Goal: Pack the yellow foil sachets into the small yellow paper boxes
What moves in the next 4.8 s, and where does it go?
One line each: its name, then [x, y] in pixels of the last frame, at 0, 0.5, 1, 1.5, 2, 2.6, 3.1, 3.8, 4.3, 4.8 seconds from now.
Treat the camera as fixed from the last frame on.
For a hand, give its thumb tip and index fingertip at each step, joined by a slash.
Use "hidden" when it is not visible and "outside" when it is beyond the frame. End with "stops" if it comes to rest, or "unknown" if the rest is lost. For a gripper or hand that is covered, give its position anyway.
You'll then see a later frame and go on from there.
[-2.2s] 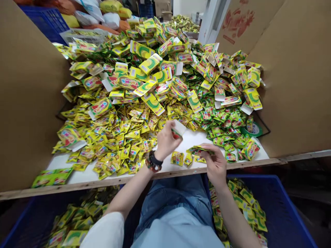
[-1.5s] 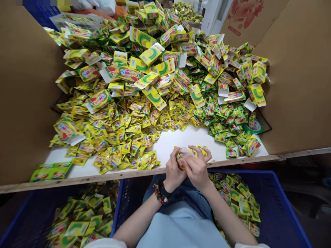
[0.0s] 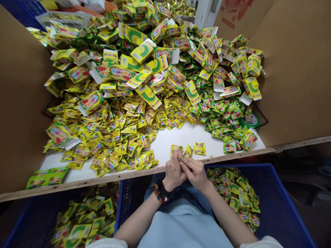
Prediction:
small yellow paper box: [149, 96] [149, 96] [149, 96] [149, 96] [152, 96] [185, 155] [181, 159] [180, 159] stops
bunch of foil sachets: hidden hidden [187, 149] [186, 149] [203, 145] [186, 148] [182, 149] hidden hidden hidden
left hand: [184, 163]/[181, 149] [177, 154]/[177, 145] [179, 147]/[180, 147] [182, 148]/[182, 145] [152, 103]/[157, 96] [185, 155]/[183, 144] [186, 158]/[181, 147] [184, 159]/[179, 147] [186, 161]/[177, 150] [182, 160]/[178, 150]
right hand: [181, 164]/[176, 152] [226, 149]/[221, 139] [196, 147]/[192, 143] [186, 148]/[184, 146] [204, 143]/[202, 142] [190, 145]/[182, 143] [186, 152]/[182, 149] [184, 162]/[177, 154] [181, 158]/[176, 148] [179, 159]/[174, 149]

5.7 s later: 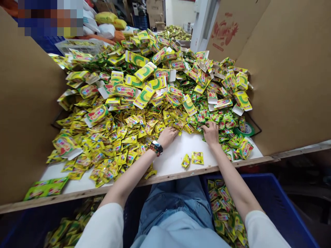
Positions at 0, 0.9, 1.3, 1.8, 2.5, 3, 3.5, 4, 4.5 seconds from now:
small yellow paper box: hidden [171, 130] [171, 130] [172, 133] [172, 149] [178, 166] [179, 171] [178, 168] [180, 167]
bunch of foil sachets: hidden [179, 149] [186, 150] [196, 148] [188, 152] [179, 155] hidden hidden hidden
left hand: [177, 135]/[179, 135] [184, 157]/[182, 152] [178, 149]/[178, 139] [167, 132]/[171, 131] [175, 155]/[173, 144] [185, 168]/[179, 153] [187, 174]/[178, 160] [184, 171]/[180, 159] [187, 176]/[184, 160]
right hand: [204, 129]/[200, 129] [183, 145]/[183, 148] [187, 150]/[186, 148] [197, 149]/[196, 148] [192, 154]/[188, 154] [181, 158]/[177, 152] [179, 168]/[175, 158] [178, 167]/[175, 159] [186, 176]/[178, 165]

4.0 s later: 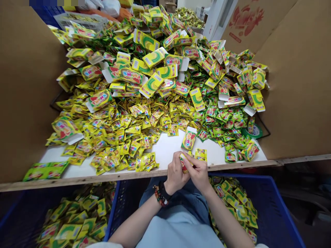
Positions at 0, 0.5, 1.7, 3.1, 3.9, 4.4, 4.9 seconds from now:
small yellow paper box: [189, 140] [189, 140] [189, 140] [191, 170] [192, 168] [190, 165] [194, 170]
bunch of foil sachets: hidden hidden [192, 146] [189, 156] hidden hidden hidden
left hand: [187, 166]/[184, 154] [191, 172]/[189, 155] [188, 144]/[190, 145] [191, 173]/[189, 154] [190, 173]/[185, 156] [189, 170]/[187, 156] [191, 174]/[190, 162]
right hand: [183, 162]/[180, 153] [191, 172]/[184, 160] [193, 145]/[195, 142] [194, 158]/[189, 154] [189, 164]/[183, 154] [188, 162]/[184, 154] [188, 170]/[187, 160]

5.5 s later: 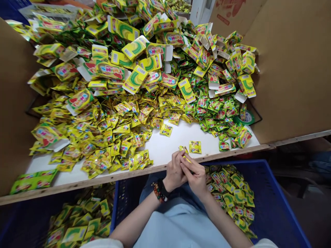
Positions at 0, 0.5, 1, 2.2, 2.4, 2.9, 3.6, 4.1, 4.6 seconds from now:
small yellow paper box: [135, 79] [135, 79] [135, 79] [161, 101] [171, 130] [177, 135] [178, 149] [178, 156] [180, 158]
bunch of foil sachets: hidden hidden [189, 132] [185, 136] [184, 136] [198, 139] [189, 142] hidden hidden
left hand: [189, 167]/[184, 151] [167, 132]/[163, 129] [172, 136]/[172, 130] [159, 107]/[156, 94] [165, 127]/[171, 114] [176, 140]/[179, 129] [180, 156]/[181, 139] [183, 158]/[178, 142] [186, 163]/[176, 149]
right hand: [182, 165]/[178, 156] [216, 139]/[211, 128] [193, 132]/[193, 131] [190, 137]/[192, 135] [187, 135]/[190, 134] [202, 138]/[201, 136] [193, 140]/[187, 141] [183, 153]/[174, 143] [184, 155]/[185, 140]

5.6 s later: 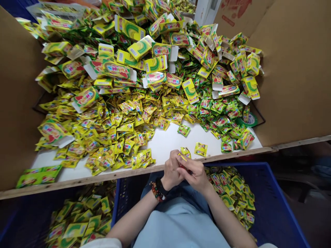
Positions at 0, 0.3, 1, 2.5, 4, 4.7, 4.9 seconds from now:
small yellow paper box: [156, 64] [156, 64] [156, 64] [179, 153] [177, 162] [178, 161] [176, 158]
green and yellow foil sachets: [184, 130] [184, 130] [179, 132] [192, 143] hidden hidden hidden
left hand: [185, 165]/[182, 152] [186, 160]/[183, 152] [172, 130]/[175, 129] [185, 169]/[182, 140] [184, 163]/[182, 152] [184, 165]/[181, 151] [183, 164]/[180, 151]
right hand: [178, 168]/[173, 156] [215, 170]/[212, 165] [179, 132]/[178, 134] [192, 144]/[190, 139] [184, 164]/[174, 153] [180, 160]/[176, 151] [178, 163]/[174, 150]

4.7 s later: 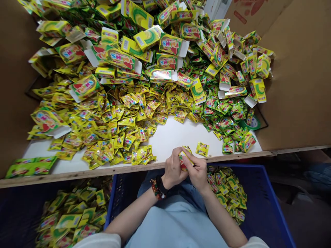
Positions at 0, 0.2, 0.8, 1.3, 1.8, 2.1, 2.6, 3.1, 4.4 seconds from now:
small yellow paper box: [163, 75] [163, 75] [163, 75] [163, 75] [163, 75] [163, 75] [167, 75] [184, 141] [186, 161]
bunch of foil sachets: hidden hidden hidden hidden [187, 124] [186, 128] [201, 132] [200, 130] hidden
left hand: [186, 164]/[184, 149] [185, 163]/[183, 149] [160, 127]/[164, 126] [172, 119]/[171, 120] [184, 126]/[180, 129] [183, 127]/[181, 132] [165, 87]/[160, 74] [183, 147]/[184, 130] [189, 167]/[180, 153]
right hand: [183, 159]/[179, 149] [181, 162]/[178, 148] [207, 142]/[203, 138] [195, 112]/[191, 112] unknown

